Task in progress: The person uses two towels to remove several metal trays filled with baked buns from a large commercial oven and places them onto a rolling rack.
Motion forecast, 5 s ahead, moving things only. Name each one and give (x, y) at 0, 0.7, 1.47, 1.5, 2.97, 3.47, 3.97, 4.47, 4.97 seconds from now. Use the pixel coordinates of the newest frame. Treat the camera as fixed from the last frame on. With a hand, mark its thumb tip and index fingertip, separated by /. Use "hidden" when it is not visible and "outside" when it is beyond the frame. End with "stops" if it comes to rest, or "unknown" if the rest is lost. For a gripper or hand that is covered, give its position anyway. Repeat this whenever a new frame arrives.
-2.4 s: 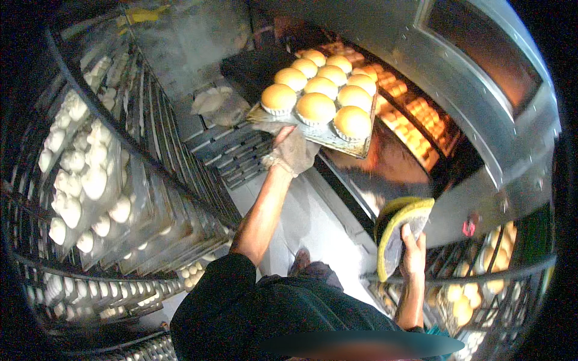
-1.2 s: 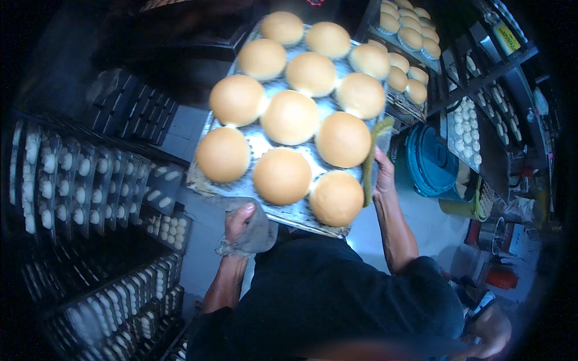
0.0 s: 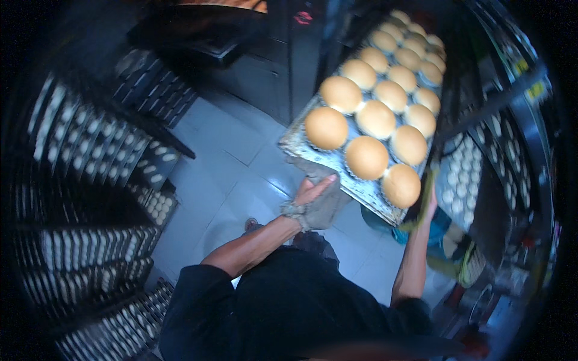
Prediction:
grey cloth towel: (321, 200) (354, 131) (199, 155) (197, 156) (193, 118) (197, 122) (171, 191) (178, 232) (177, 251)
yellow-edged grey pot holder: (423, 199) (384, 244) outside outside hidden outside (216, 50) (218, 46) (221, 49)
metal tray of baked buns: (375, 122) (392, 78) (381, 67) stops
left hand: (333, 178)/(338, 175) (362, 114)/(366, 116) (201, 142)/(203, 144) (197, 145)/(198, 148) (193, 107)/(198, 111) (194, 112)/(200, 116) (175, 181)/(177, 185) (179, 220)/(181, 224) (181, 248)/(180, 249)
right hand: (432, 181)/(423, 170) (404, 233)/(394, 228) unknown

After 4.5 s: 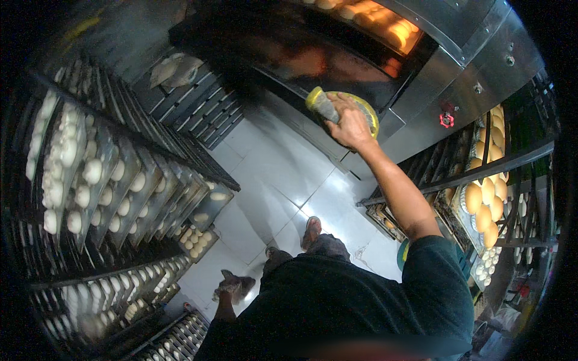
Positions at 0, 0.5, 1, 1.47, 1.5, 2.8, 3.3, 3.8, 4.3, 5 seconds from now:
grey cloth towel: (236, 286) (225, 296) (219, 286) (220, 293) (223, 298) (257, 330) (236, 317) (236, 322) (231, 305) (232, 301)
left hand: (238, 274)/(238, 277) (230, 294)/(227, 293) (223, 284)/(220, 282) (222, 292)/(218, 289) (225, 296)/(220, 293) (253, 321)/(249, 321) (234, 315)/(230, 315) (236, 313)/(233, 313) (235, 303)/(233, 303) (236, 297)/(234, 297)
right hand: (328, 123)/(328, 100) (326, 120)/(323, 91) (333, 122)/(339, 90) (338, 119)/(334, 92) (339, 119)/(335, 92) (335, 112)/(330, 85) (335, 119)/(330, 93) (332, 120)/(329, 91) stops

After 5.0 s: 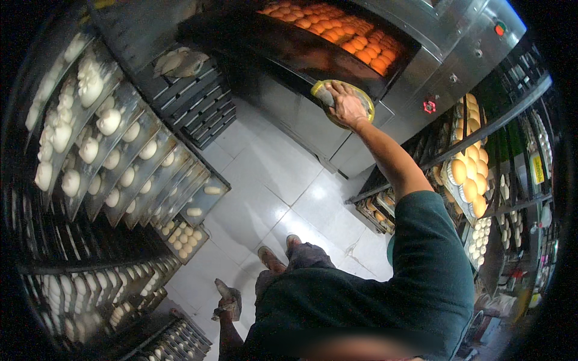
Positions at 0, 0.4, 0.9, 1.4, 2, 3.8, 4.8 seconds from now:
grey cloth towel: (228, 301) (218, 286) (223, 298) (223, 300) (212, 272) (285, 69) (295, 23)
yellow-edged grey pot holder: (342, 102) (339, 101) (337, 101) (331, 99) (347, 100) (491, 53) (473, 135)
metal tray of baked buns: hidden hidden hidden hidden hidden outside (307, 12)
left hand: (233, 297)/(230, 297) (223, 283)/(221, 284) (221, 296)/(218, 297) (224, 295)/(222, 294) (220, 273)/(217, 274) (287, 58)/(298, 48) (308, 34)/(304, 31)
right hand: (330, 107)/(329, 84) (326, 108)/(329, 82) (323, 106)/(325, 84) (319, 102)/(323, 76) (342, 96)/(340, 81) (488, 41)/(500, 37) (479, 124)/(484, 133)

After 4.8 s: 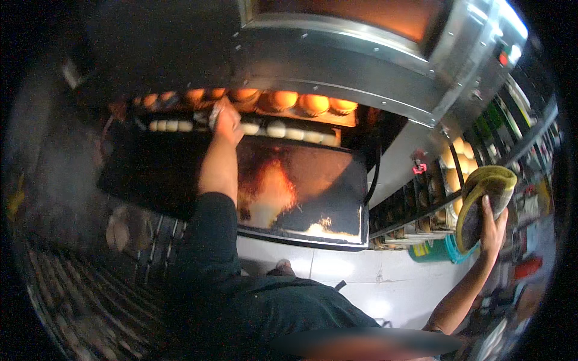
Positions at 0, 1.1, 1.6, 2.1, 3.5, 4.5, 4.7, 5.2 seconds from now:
grey cloth towel: (215, 116) (221, 257) (269, 359) outside (473, 232) (274, 117) (282, 114) (274, 169)
yellow-edged grey pot holder: (481, 206) (414, 248) (366, 303) (443, 330) (476, 279) (406, 254) (407, 254) (403, 267)
metal tray of baked buns: (221, 96) (188, 188) (253, 298) (408, 318) (471, 175) (473, 147) stops
metal tray of baked buns: (314, 105) (314, 105) (314, 105) (314, 105) (314, 105) (314, 105) (316, 101) (318, 133)
left hand: (236, 122)/(229, 119) (246, 233)/(234, 223) (291, 342)/(270, 332) outside (478, 240)/(475, 238) (291, 125)/(284, 118) (293, 126)/(286, 121) (295, 155)/(286, 140)
right hand: (488, 197)/(490, 191) (413, 249)/(410, 237) (385, 287)/(362, 286) (447, 325)/(442, 316) (486, 266)/(480, 264) (410, 257)/(401, 248) (411, 252)/(404, 244) (407, 267)/(399, 258)

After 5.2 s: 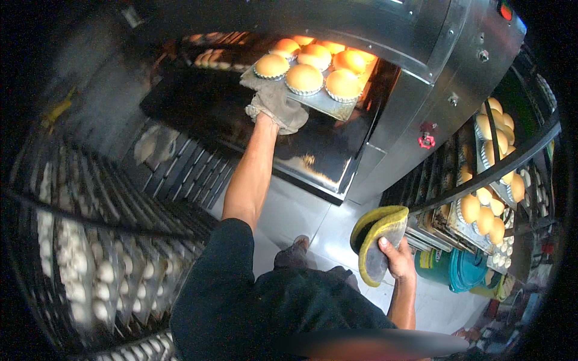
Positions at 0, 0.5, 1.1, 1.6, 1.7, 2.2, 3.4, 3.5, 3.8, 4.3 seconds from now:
grey cloth towel: (277, 105) (250, 263) outside outside (409, 357) (427, 353) (445, 259) (437, 263) (312, 260) (200, 139)
yellow-edged grey pot holder: (378, 240) (384, 272) (431, 324) (488, 317) (491, 310) (495, 293) (442, 298) (438, 297) (415, 239) (312, 170)
metal tray of baked buns: (312, 72) (303, 259) outside (460, 329) (466, 320) (474, 300) (502, 181) stops
left hand: (298, 97)/(293, 83) (276, 241)/(255, 229) outside (413, 350)/(418, 343) (424, 345)/(427, 339) (439, 338)/(443, 332) (447, 266)/(459, 249) (438, 271)/(452, 252) (340, 265)/(338, 234) (212, 138)/(209, 126)
right hand: (381, 240)/(379, 230) (395, 268)/(384, 253) (436, 317)/(426, 309) (490, 313)/(487, 305) (494, 306)/(490, 299) (497, 288)/(493, 280) (455, 290)/(447, 281) (452, 290)/(443, 280) (426, 242)/(420, 224) (303, 172)/(312, 150)

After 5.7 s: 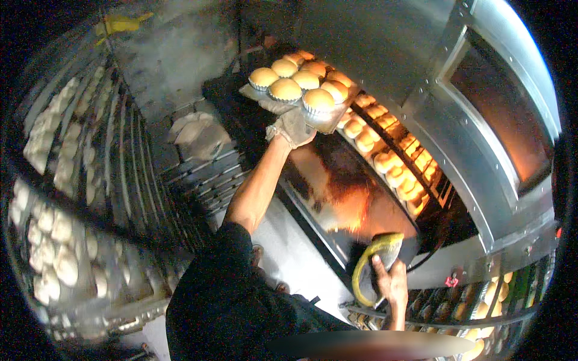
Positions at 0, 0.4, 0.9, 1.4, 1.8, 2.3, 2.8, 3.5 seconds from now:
grey cloth towel: (293, 125) (251, 269) outside outside outside outside outside outside
yellow-edged grey pot holder: (376, 266) (374, 301) outside outside outside outside outside outside
metal tray of baked buns: (298, 86) (300, 212) outside outside outside outside (486, 351) hidden
left hand: (312, 131)/(309, 118) (292, 264)/(290, 246) outside outside outside outside outside outside
right hand: (375, 259)/(378, 260) (391, 296)/(378, 284) outside outside outside outside outside outside

